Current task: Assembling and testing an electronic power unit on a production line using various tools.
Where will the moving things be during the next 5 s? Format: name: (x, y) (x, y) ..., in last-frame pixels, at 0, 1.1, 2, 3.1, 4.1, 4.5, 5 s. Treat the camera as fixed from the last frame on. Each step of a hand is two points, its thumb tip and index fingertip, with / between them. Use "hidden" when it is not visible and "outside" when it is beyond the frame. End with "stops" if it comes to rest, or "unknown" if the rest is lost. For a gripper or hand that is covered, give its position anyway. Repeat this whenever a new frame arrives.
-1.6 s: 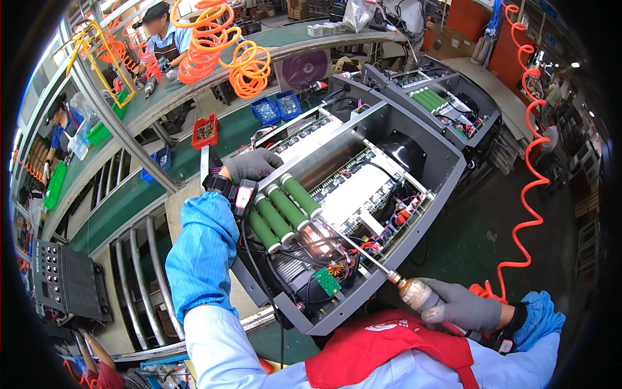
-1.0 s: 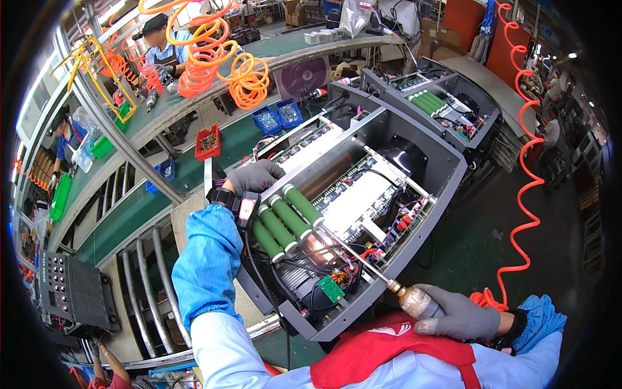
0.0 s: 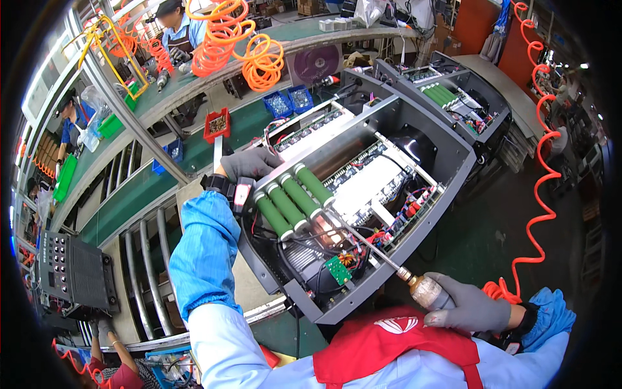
pneumatic screwdriver with long bit: (427, 292) (419, 292) (413, 298) (412, 299) (410, 303) stops
left hand: (280, 178)/(283, 175) (277, 178)/(286, 172) (280, 181)/(290, 175) (277, 182)/(287, 175) (270, 185)/(276, 178) stops
right hand: (426, 319)/(428, 277) (417, 321)/(422, 276) (415, 328)/(417, 282) (411, 328)/(413, 284) (410, 333)/(416, 285) (408, 334)/(414, 285) (425, 318)/(401, 305)

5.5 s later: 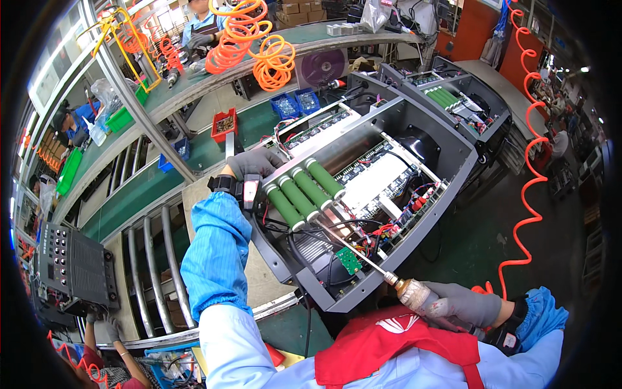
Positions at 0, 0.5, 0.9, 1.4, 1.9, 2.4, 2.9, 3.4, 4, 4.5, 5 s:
pneumatic screwdriver with long bit: (415, 295) (411, 300) (410, 300) (413, 303) (406, 302) (408, 302) (408, 302) (407, 301) (403, 307) (403, 308) (418, 298)
left hand: (280, 179)/(285, 173) (280, 181)/(288, 174) (281, 179)/(288, 174) (272, 178)/(278, 173) (262, 185)/(272, 180) (262, 184)/(272, 180) (263, 186)/(272, 182) (262, 185)/(271, 180) (267, 190)/(278, 184) (265, 190)/(279, 182) (262, 189)/(274, 180)
right hand: (425, 312)/(409, 296) (411, 327)/(412, 284) (410, 328)/(411, 286) (413, 331)/(415, 288) (405, 331)/(405, 287) (406, 331)/(410, 285) (407, 331)/(410, 286) (410, 326)/(402, 290) (403, 336)/(403, 294) (402, 337)/(405, 293) (422, 329)/(419, 284)

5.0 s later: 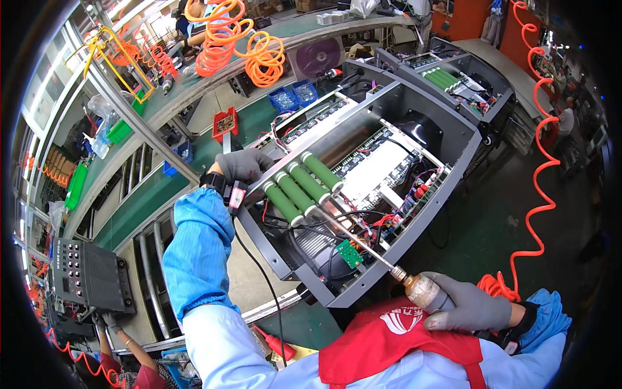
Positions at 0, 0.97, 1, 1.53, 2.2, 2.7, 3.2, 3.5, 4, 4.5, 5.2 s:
pneumatic screwdriver with long bit: (422, 291) (409, 296) (409, 296) (406, 301) (403, 303) (404, 300) (458, 273) (456, 269) (454, 252) (453, 246) (462, 246)
left hand: (263, 186)/(275, 176) (265, 184)/(275, 175) (265, 184)/(275, 175) (265, 185)/(279, 175) (265, 186)/(279, 175) (265, 185)/(278, 175) (256, 184)/(268, 176) (254, 186)/(268, 178) (266, 168)/(270, 162) (293, 200)/(286, 194) (301, 193)/(295, 188)
right hand: (425, 324)/(424, 275) (410, 329)/(417, 277) (410, 329)/(416, 277) (407, 328)/(400, 290) (403, 331)/(401, 288) (404, 332)/(405, 286) (460, 300)/(452, 262) (461, 296)/(450, 256) (462, 278)/(447, 242) (464, 271)/(445, 239) (474, 267)/(451, 241)

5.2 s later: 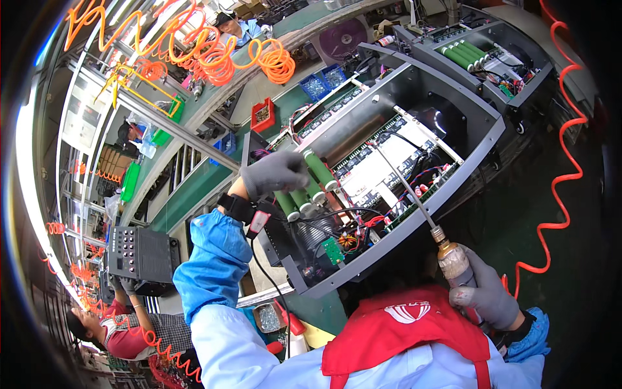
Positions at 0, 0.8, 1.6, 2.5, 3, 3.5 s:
pneumatic screwdriver with long bit: (454, 263) (464, 254) (537, 154) (542, 87) (532, 77) (533, 77)
left hand: (303, 189)/(299, 183) (293, 196)/(287, 188) (292, 203)/(287, 195) (469, 63)/(462, 64) (469, 59)/(464, 59) (459, 66)/(452, 65)
right hand: (454, 295)/(450, 252) (466, 284)/(459, 243) (542, 179)/(530, 148) (552, 95)/(536, 87) (543, 83)/(526, 80) (540, 85)/(527, 80)

